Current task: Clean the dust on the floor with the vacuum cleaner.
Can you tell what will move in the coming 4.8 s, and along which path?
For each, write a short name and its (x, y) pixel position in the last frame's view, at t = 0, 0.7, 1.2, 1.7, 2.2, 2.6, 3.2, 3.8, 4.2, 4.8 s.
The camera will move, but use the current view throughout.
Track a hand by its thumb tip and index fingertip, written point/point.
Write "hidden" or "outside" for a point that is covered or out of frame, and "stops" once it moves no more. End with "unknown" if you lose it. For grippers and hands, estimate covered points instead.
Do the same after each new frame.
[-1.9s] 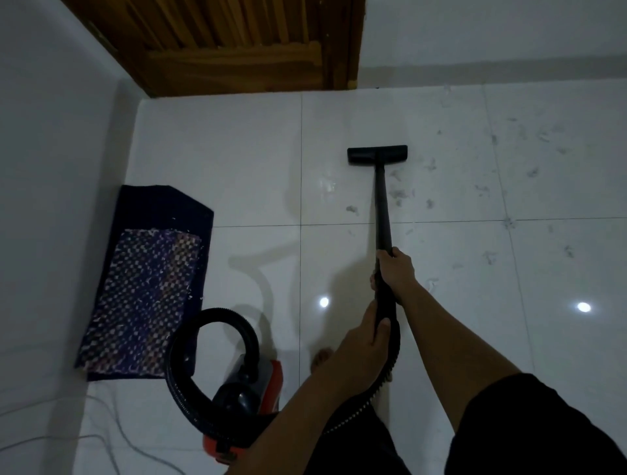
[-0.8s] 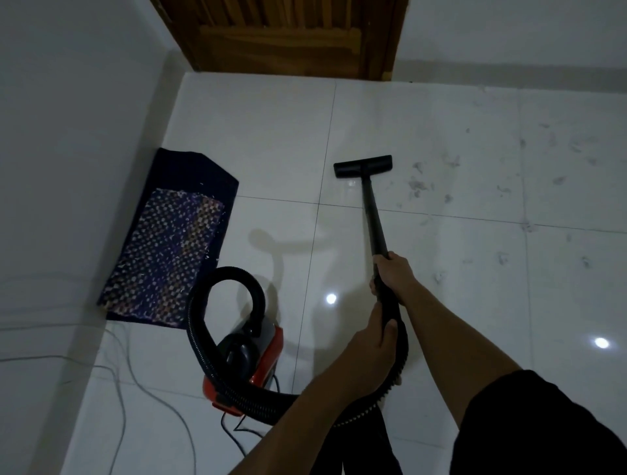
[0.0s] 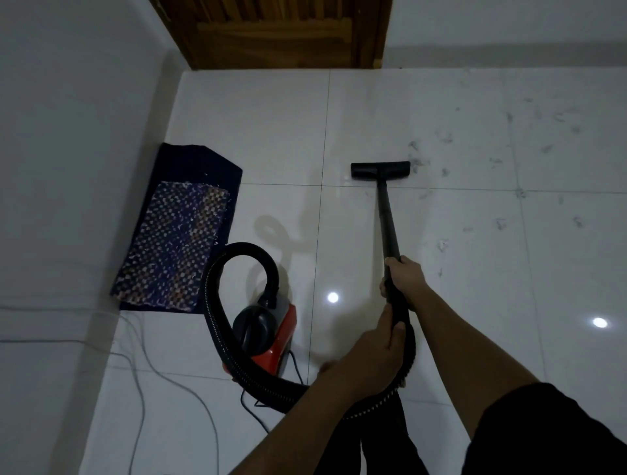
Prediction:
vacuum cleaner with black wand and hose: (388, 228) (400, 268) (394, 312) (375, 368) (373, 412) (389, 451) outside outside outside outside
left hand: (404, 319)/(399, 290) (422, 371)/(414, 335) (408, 437)/(406, 393) outside/(373, 468) outside outside outside outside outside outside
right hand: (386, 263)/(386, 269) (396, 294)/(394, 300) (391, 336)/(388, 341) (371, 384)/(366, 384) (367, 423)/(363, 420) (378, 455)/(373, 455) outside outside outside outside

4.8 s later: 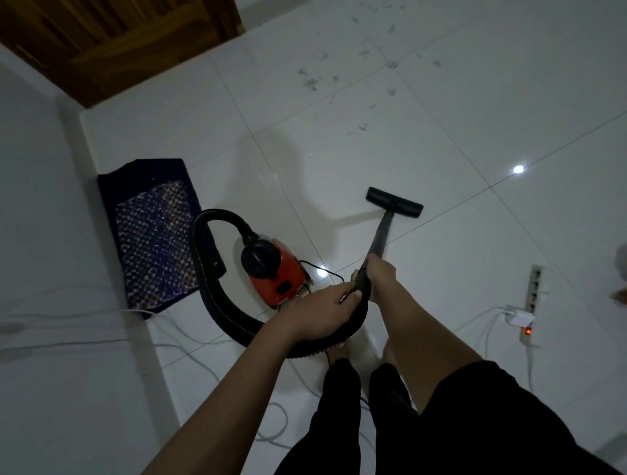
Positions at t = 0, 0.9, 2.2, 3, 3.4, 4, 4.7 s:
vacuum cleaner with black wand and hose: (380, 240) (401, 185) (369, 71) (369, 24) (365, 12) outside outside
left hand: (362, 290)/(368, 291) (416, 240)/(408, 227) (405, 97)/(387, 94) (408, 40)/(391, 44) (400, 27)/(384, 35) outside/(360, 4) outside
right hand: (363, 261)/(360, 265) (396, 217)/(392, 223) (375, 103)/(377, 112) (378, 55)/(379, 64) (374, 42)/(375, 52) (353, 18)/(355, 27) (335, 3)/(335, 8)

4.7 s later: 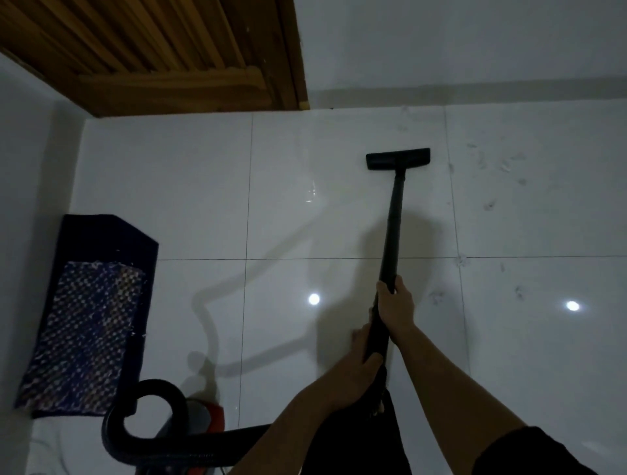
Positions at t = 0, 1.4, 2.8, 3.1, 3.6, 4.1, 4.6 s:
vacuum cleaner with black wand and hose: (392, 242) (418, 192) (460, 173) (474, 170) (497, 174) (496, 187) (485, 205)
left hand: (380, 348)/(375, 315) (403, 281)/(398, 255) (447, 243)/(449, 219) (458, 240)/(457, 218) (476, 242)/(475, 220) (476, 260)/(475, 235) (469, 287)/(467, 257)
right hand: (378, 284)/(378, 282) (403, 231)/(404, 226) (442, 204)/(443, 205) (454, 202)/(455, 201) (475, 204)/(474, 204) (473, 218)/(472, 219) (461, 238)/(461, 238)

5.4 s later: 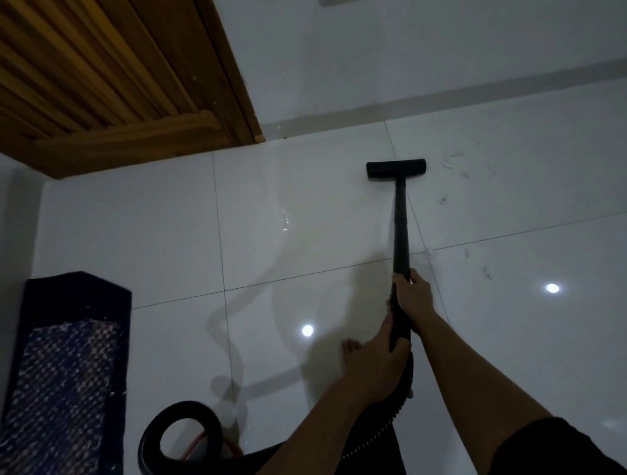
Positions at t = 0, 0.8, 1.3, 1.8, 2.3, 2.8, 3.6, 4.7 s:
vacuum cleaner with black wand and hose: (401, 243) (424, 298) (424, 322) (431, 357) (403, 428) outside outside outside
left hand: (410, 336)/(399, 300) (438, 413)/(427, 365) (443, 440)/(432, 391) outside/(443, 439) outside outside outside outside
right hand: (393, 277)/(393, 277) (412, 331)/(411, 330) (415, 350)/(413, 350) (417, 386)/(417, 383) (391, 449)/(396, 443) outside outside outside

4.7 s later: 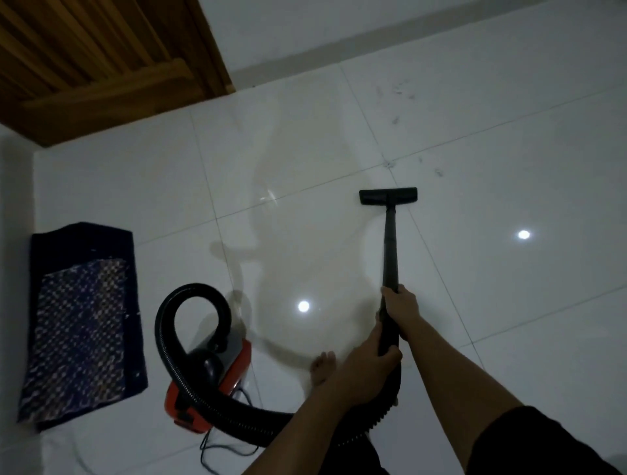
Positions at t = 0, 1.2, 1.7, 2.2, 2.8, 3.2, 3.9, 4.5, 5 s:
vacuum cleaner with black wand and hose: (391, 259) (415, 172) (444, 193) (454, 213) (447, 173) (425, 143) (388, 89) (392, 65) (404, 58)
left hand: (400, 347)/(391, 311) (421, 229)/(415, 210) (446, 257)/(436, 234) (453, 279)/(446, 254) (453, 231)/(446, 212) (425, 193)/(416, 178) (378, 118)/(378, 113) (383, 92)/(387, 78) (397, 82)/(397, 80)
right hand: (380, 292)/(382, 294) (404, 205)/(406, 209) (429, 225)/(430, 228) (436, 243)/(438, 246) (433, 205)/(434, 209) (412, 177)/(414, 180) (373, 123)/(383, 127) (378, 101)/(387, 106) (391, 90)/(397, 95)

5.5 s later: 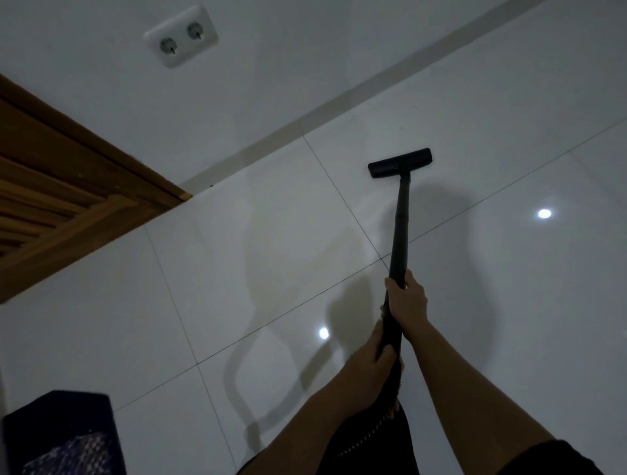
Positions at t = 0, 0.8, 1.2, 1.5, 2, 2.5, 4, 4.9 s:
vacuum cleaner with black wand and hose: (400, 247) (432, 299) (424, 301) (435, 309) (440, 306) (434, 247) (378, 134) (446, 92)
left hand: (396, 341)/(395, 308) (429, 416)/(416, 370) (420, 430)/(401, 378) (431, 444)/(412, 386) (433, 428)/(425, 381) (428, 352)/(420, 322) (370, 191)/(372, 177) (449, 138)/(443, 128)
right hand: (386, 278)/(392, 275) (416, 331)/(418, 328) (409, 334)/(410, 330) (417, 341)/(419, 336) (422, 339)/(428, 331) (415, 288)/(425, 280) (370, 169)/(384, 165) (430, 132)/(439, 135)

